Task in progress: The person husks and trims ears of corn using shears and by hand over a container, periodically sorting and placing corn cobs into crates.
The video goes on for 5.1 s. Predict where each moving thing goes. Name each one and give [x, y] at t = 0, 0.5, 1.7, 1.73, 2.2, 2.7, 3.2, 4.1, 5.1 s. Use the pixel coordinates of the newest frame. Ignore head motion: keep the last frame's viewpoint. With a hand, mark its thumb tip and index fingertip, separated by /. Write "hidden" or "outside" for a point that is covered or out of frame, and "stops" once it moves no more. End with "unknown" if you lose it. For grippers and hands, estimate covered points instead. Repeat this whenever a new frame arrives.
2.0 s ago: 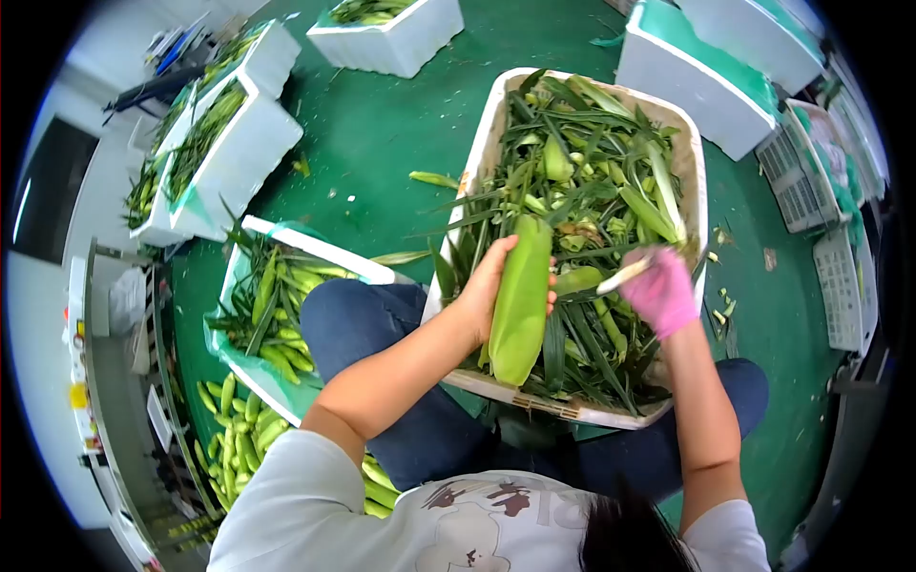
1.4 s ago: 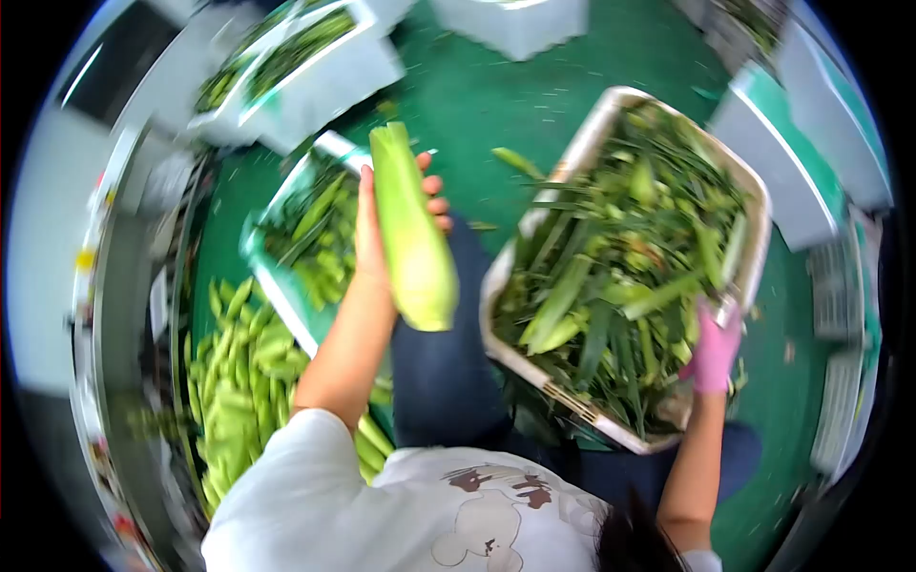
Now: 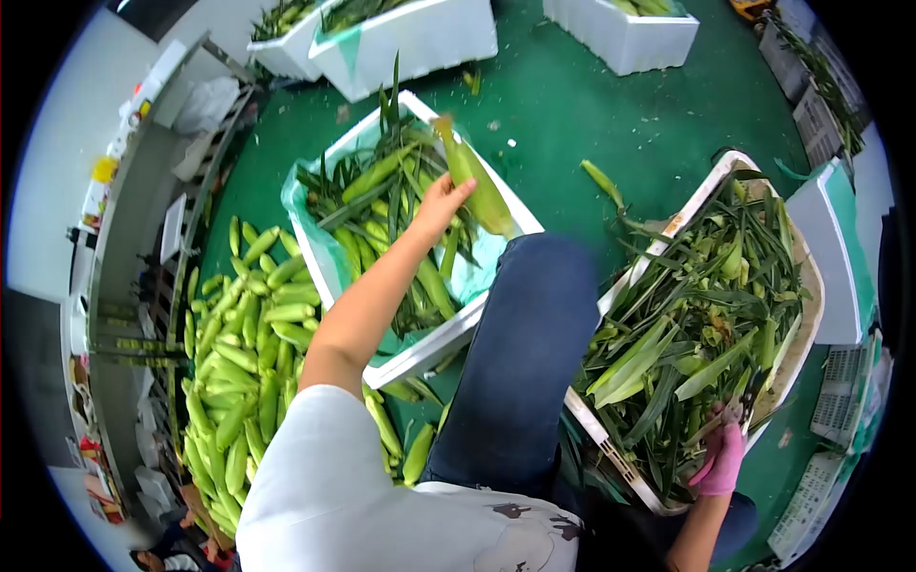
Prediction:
metal pruning shears: [734, 409] [778, 416] [793, 420] [799, 423] [743, 398] [739, 388] [758, 396] [806, 437] [740, 394]
green ear of corn: [474, 183] [790, 332] [737, 351] [737, 334] [739, 305] [729, 323] [740, 323] [749, 414] hidden
left hand: [474, 182]/[475, 181] [807, 285]/[805, 324] [753, 327]/[746, 328] [752, 301]/[746, 305] [744, 263]/[743, 277] [734, 286]/[734, 301] [750, 330]/[745, 303] [736, 444]/[765, 397] [189, 400]/[190, 395]
right hand: [731, 417]/[729, 398] [760, 436]/[775, 389] [778, 419]/[785, 400] [784, 422]/[791, 404] [723, 411]/[760, 395] [714, 397]/[753, 376] [736, 406]/[739, 394] [779, 449]/[787, 420] [739, 401]/[728, 383]

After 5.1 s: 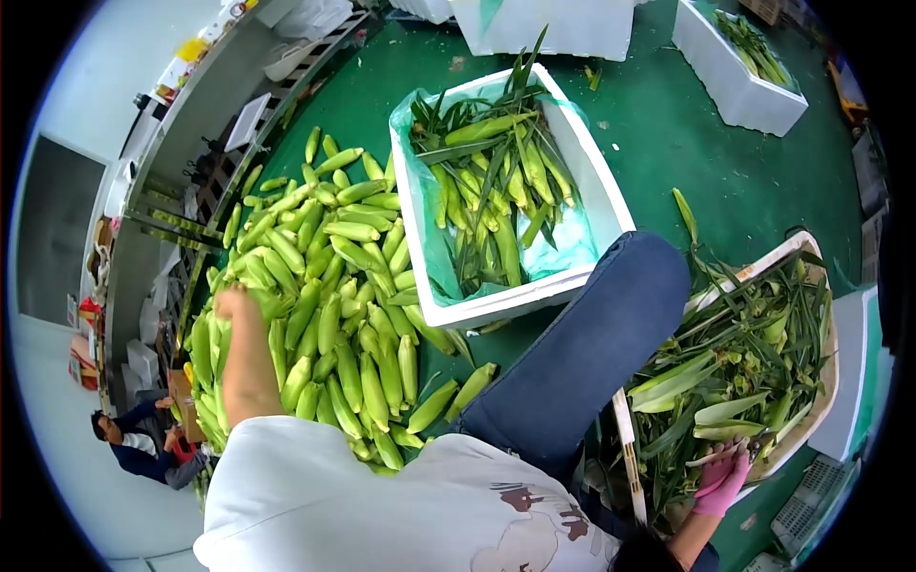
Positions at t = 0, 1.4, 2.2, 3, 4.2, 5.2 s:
metal pruning shears: [747, 446] [778, 459] [760, 457] [768, 472] [793, 480] [780, 477]
green ear of corn: hidden [839, 318] [762, 419] [784, 375] [769, 403] [729, 445]
left hand: [224, 284]/[225, 280] [833, 344]/[839, 293] [750, 434]/[768, 397] [799, 368]/[795, 347] [800, 359]/[795, 394] [756, 420]/[746, 431]
right hand: [745, 452]/[741, 433] [760, 470]/[780, 441] [745, 470]/[756, 459] [756, 489]/[753, 460] [774, 505]/[782, 457] [767, 471]/[775, 461]

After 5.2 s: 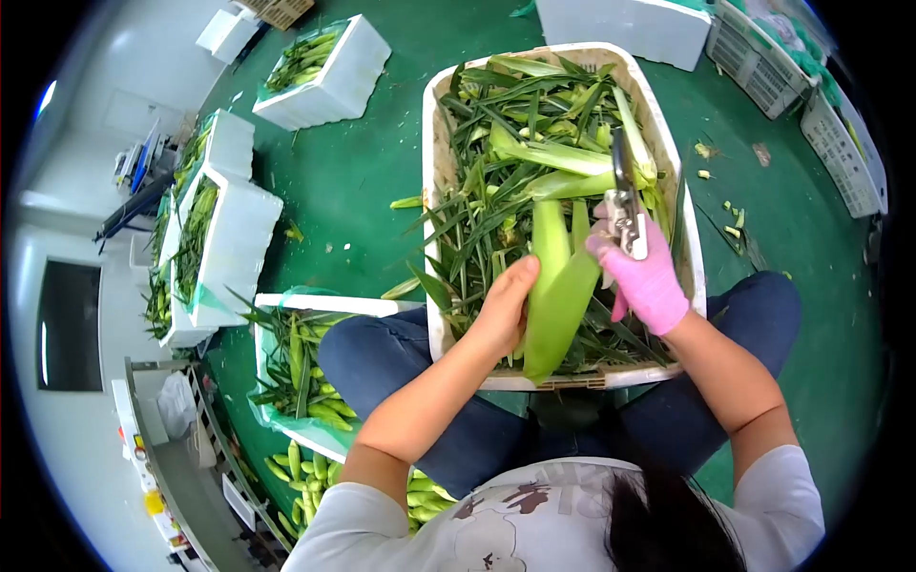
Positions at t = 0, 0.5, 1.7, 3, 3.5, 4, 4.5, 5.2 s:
metal pruning shears: [625, 209] [632, 195] [578, 248] [613, 215] [620, 222] [619, 258] [581, 301] [598, 235]
green ear of corn: [552, 290] [291, 418] hidden hidden hidden hidden hidden hidden
green ear of corn: hidden hidden [383, 396] [542, 242] [526, 243] [540, 265] [523, 206] [520, 197]
left hand: [526, 255]/[555, 253] [272, 421]/[293, 396] [378, 409]/[371, 388] [557, 254]/[544, 209] [539, 264]/[535, 217] [535, 278]/[553, 255] [518, 181]/[513, 178] [491, 185]/[508, 179]
right hand: [595, 245]/[601, 217] [629, 197]/[625, 188] [572, 270]/[573, 254] [606, 253]/[596, 203] [624, 267]/[610, 253] [615, 293]/[608, 285] [583, 311]/[562, 324] [578, 267]/[586, 231]

